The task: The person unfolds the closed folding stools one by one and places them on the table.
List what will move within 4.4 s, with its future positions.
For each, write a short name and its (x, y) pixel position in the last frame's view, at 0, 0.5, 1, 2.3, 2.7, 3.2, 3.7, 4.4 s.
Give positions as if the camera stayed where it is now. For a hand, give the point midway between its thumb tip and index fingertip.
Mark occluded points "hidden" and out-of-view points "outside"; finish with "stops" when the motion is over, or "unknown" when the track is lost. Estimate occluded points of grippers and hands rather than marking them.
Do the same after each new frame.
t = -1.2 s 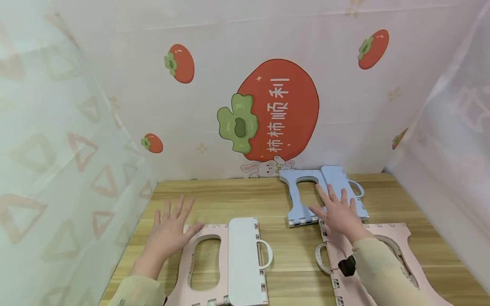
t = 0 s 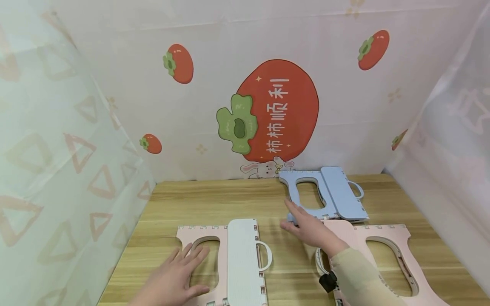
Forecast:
pink and white folding stool: (226, 265) (226, 265) (226, 265) (225, 263) (226, 262) (227, 259) (228, 258) (230, 255)
left hand: (205, 270) (207, 295) (205, 303) outside outside (201, 302) (204, 301) (205, 299)
right hand: (280, 212) (273, 220) (266, 229) (261, 248) (260, 250) (262, 243) (263, 240) (266, 239)

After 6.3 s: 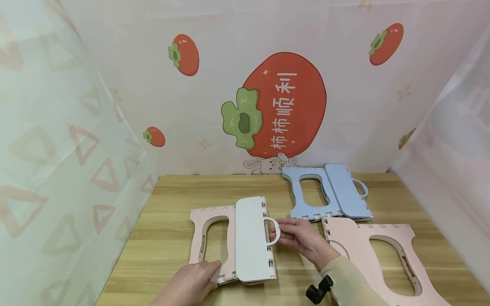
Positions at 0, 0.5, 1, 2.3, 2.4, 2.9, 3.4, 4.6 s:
pink and white folding stool: (234, 242) (235, 240) (235, 239) (235, 233) (235, 232) (235, 231) stops
left hand: (212, 285) (213, 282) (212, 281) (219, 274) (219, 274) (220, 272) (221, 270) (224, 266)
right hand: (273, 225) (274, 222) (274, 220) (274, 211) (274, 210) (274, 208) (274, 206) (274, 203)

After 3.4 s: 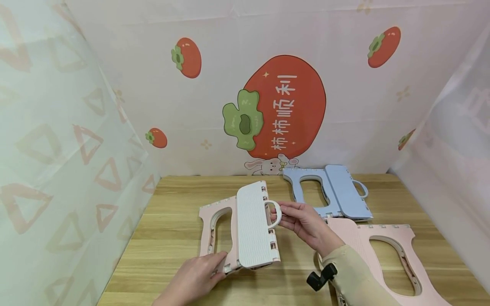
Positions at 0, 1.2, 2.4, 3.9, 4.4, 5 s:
left hand: (222, 269) (225, 265) (224, 264) (227, 261) (231, 260) (232, 259)
right hand: (275, 206) (275, 203) (273, 201) (270, 195) (270, 191) (267, 189)

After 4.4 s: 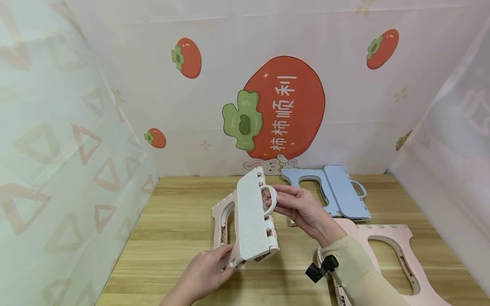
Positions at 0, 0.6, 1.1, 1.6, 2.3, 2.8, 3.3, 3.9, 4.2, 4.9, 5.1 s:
left hand: (231, 260) (232, 259) (234, 259) (233, 258) (235, 257) (236, 257) (238, 256) stops
right hand: (270, 192) (267, 189) (266, 188) (264, 187) (262, 185) (262, 185) (262, 184) (261, 185) (261, 186) (256, 190) (256, 191)

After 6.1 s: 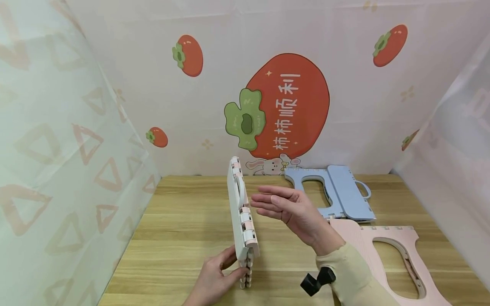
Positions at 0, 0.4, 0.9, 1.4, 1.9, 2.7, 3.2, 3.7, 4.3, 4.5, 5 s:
right hand: (260, 195) (261, 206) (262, 222) (260, 237) (253, 253) (247, 263) (244, 264) (243, 268) (239, 263) stops

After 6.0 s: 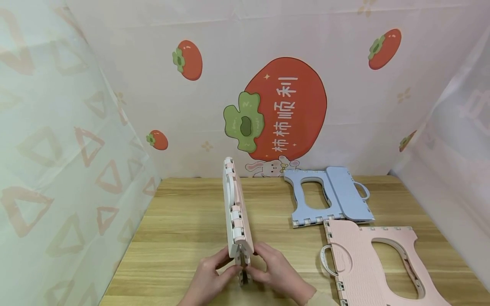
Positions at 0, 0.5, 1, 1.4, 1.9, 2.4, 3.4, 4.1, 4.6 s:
left hand: (237, 256) (235, 256) (232, 257) (232, 256) (230, 255) (229, 254) (226, 253) stops
right hand: (240, 261) (242, 259) (243, 258) (246, 258) (247, 256) (249, 256) (253, 253) stops

